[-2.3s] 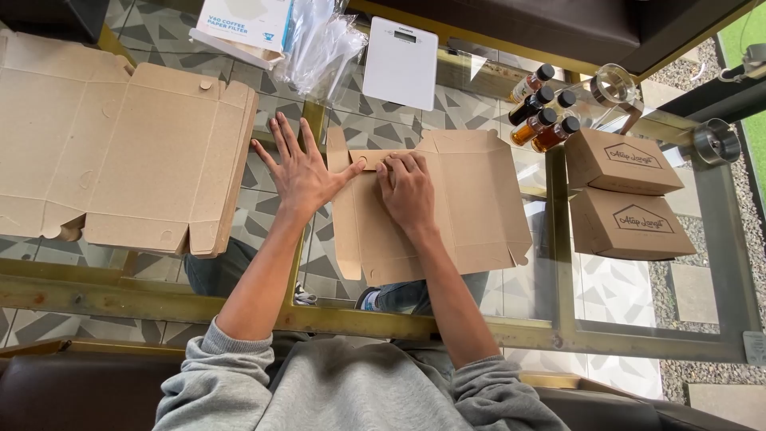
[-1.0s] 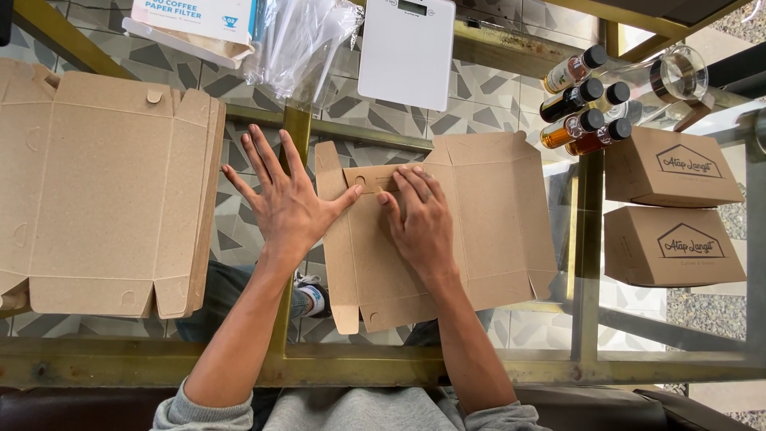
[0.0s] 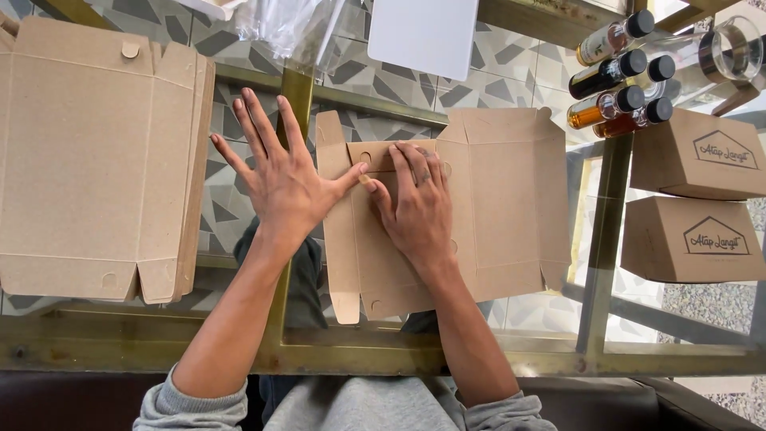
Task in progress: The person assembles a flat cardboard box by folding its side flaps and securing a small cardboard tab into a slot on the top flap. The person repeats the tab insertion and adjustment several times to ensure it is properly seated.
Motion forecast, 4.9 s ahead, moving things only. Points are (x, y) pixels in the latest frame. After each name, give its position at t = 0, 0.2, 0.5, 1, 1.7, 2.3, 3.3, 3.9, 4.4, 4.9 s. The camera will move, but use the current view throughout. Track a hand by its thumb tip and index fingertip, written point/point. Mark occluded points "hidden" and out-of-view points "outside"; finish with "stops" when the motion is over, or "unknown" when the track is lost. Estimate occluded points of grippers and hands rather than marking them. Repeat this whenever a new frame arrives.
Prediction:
left hand: (369, 166)/(276, 93) (371, 167)/(277, 93) (369, 166)/(277, 94) (368, 167)/(277, 94) (371, 169)/(278, 94) (371, 167)/(282, 96) (370, 163)/(279, 92) (376, 170)/(297, 74) (372, 169)/(301, 75) (372, 168)/(303, 78)
right hand: (372, 180)/(393, 147) (379, 177)/(401, 148) (399, 170)/(421, 147) (354, 192)/(377, 150) (415, 168)/(420, 149) (418, 165)/(420, 149) (409, 175)/(422, 153) (411, 177)/(424, 150) (409, 177)/(426, 146) (404, 180)/(421, 146)

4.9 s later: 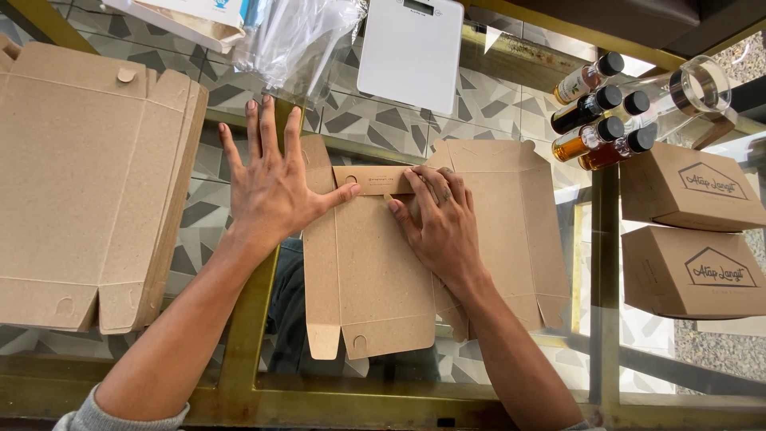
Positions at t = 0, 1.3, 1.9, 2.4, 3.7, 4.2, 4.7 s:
right hand: (392, 205)/(408, 171) (388, 208)/(384, 179) (390, 209)/(378, 181) (395, 213)/(370, 184) (389, 207)/(390, 181) (391, 206)/(396, 181) (391, 205)/(402, 178)

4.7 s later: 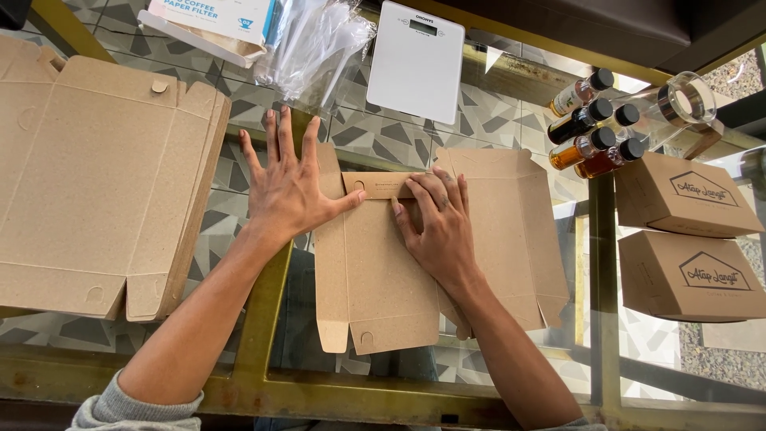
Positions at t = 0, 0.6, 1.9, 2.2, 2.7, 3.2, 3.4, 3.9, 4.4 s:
left hand: (365, 197)/(311, 114) (365, 200)/(311, 115) (359, 186)/(342, 170) (361, 187)/(337, 143) (360, 186)/(338, 147) (366, 184)/(343, 139) (361, 189)/(337, 133) (360, 189)/(336, 134) (364, 180)/(335, 120)

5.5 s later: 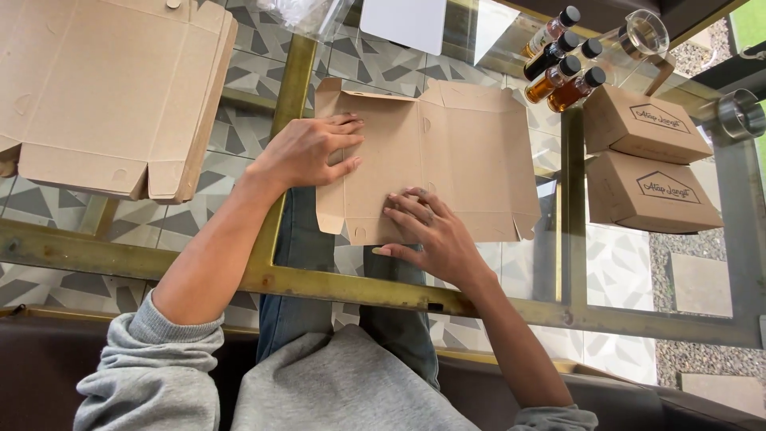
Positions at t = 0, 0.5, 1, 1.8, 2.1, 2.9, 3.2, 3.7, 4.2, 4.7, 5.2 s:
flat brown cardboard box blank: (425, 162) (421, 163) (420, 164) (389, 194) (371, 203) (365, 179) (353, 182) (349, 181) (351, 181) (355, 182) (358, 176)
left hand: (356, 159)/(362, 143) (366, 179)/(364, 139) (365, 176)/(362, 147) (351, 267)/(324, 254) (383, 309)/(351, 293) (359, 211)/(325, 195) (363, 204)/(326, 199) (408, 170)/(402, 161) (423, 160)/(418, 140) (421, 145)/(426, 103) (425, 141)/(421, 137)
right hand: (381, 248)/(385, 212) (382, 244)/(382, 212) (383, 248)/(382, 220) (390, 324)/(384, 319) (455, 307)/(448, 307) (503, 157)/(500, 157) (481, 131)/(477, 130) (469, 112)/(457, 106) (437, 127)/(444, 104) (447, 127)/(450, 107) (448, 150)/(444, 144)

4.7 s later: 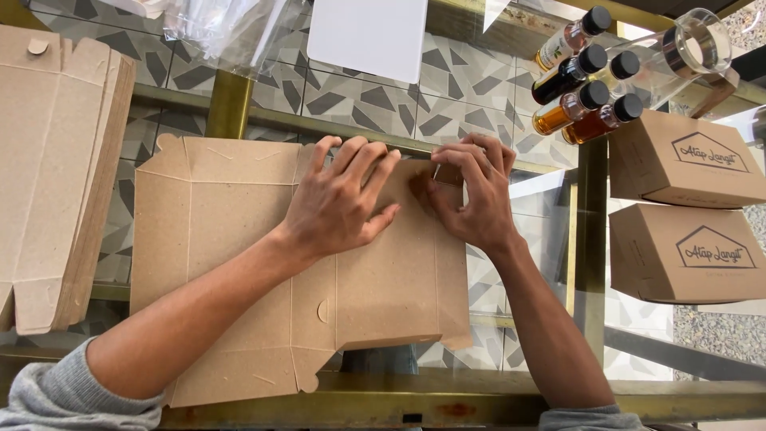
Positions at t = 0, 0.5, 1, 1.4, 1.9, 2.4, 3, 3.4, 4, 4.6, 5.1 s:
flat brown cardboard box blank: (305, 263) (306, 262) (303, 262) (305, 264) (305, 264) (307, 265) (307, 263) (305, 261) (301, 259) (299, 253) (302, 245)
left hand: (392, 206)/(396, 155) (393, 212)/(390, 203) (394, 225)/(377, 219) (406, 261)/(391, 211) (402, 253)/(388, 219) (401, 249)/(393, 216) (401, 250)/(393, 220) (400, 251)/(392, 224) (367, 191)/(367, 179) (375, 204)/(364, 178) (370, 185)/(362, 178)
right hand: (427, 180)/(429, 157) (427, 213)/(422, 204) (412, 212)/(410, 207) (403, 211)/(405, 210) (408, 204)/(394, 201) (407, 205)/(403, 207) (411, 194)/(404, 204) (406, 202)/(390, 201) (415, 200)/(406, 210) (407, 199)/(404, 205) (414, 199)/(402, 202)

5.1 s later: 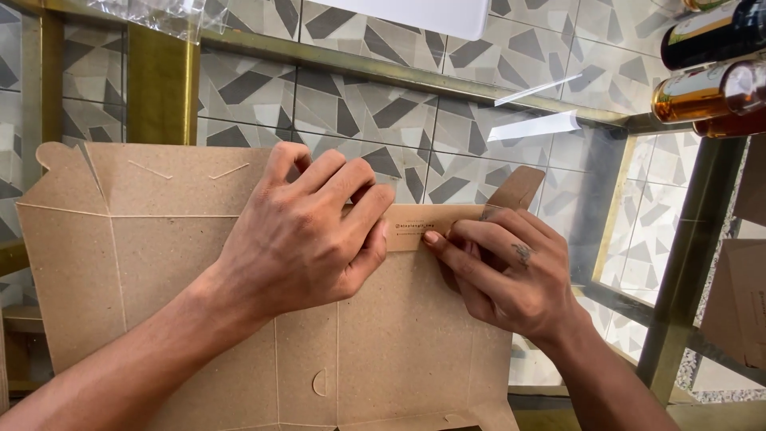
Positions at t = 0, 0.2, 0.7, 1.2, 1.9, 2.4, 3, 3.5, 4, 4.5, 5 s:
flat brown cardboard box blank: (283, 317) (283, 317) (280, 319) (281, 324) (314, 311) (323, 318) (317, 329) stops
left hand: (385, 216)/(373, 204) (384, 212)/(375, 205) (385, 210)/(372, 209) (369, 207)/(376, 198) (384, 182)/(374, 180) (387, 173)/(378, 171) (410, 200)/(391, 198) (407, 209)/(399, 194) (409, 216)/(401, 190) (409, 218)/(400, 193) (412, 217)/(402, 196)
right hand: (450, 237)/(432, 240) (451, 238)/(430, 239) (415, 295)/(404, 269) (398, 291)/(394, 274) (429, 275)/(411, 259) (429, 281)/(410, 270) (475, 226)/(460, 209) (533, 189)/(509, 175) (475, 227)/(456, 199) (481, 221)/(462, 200) (477, 205)/(471, 194)

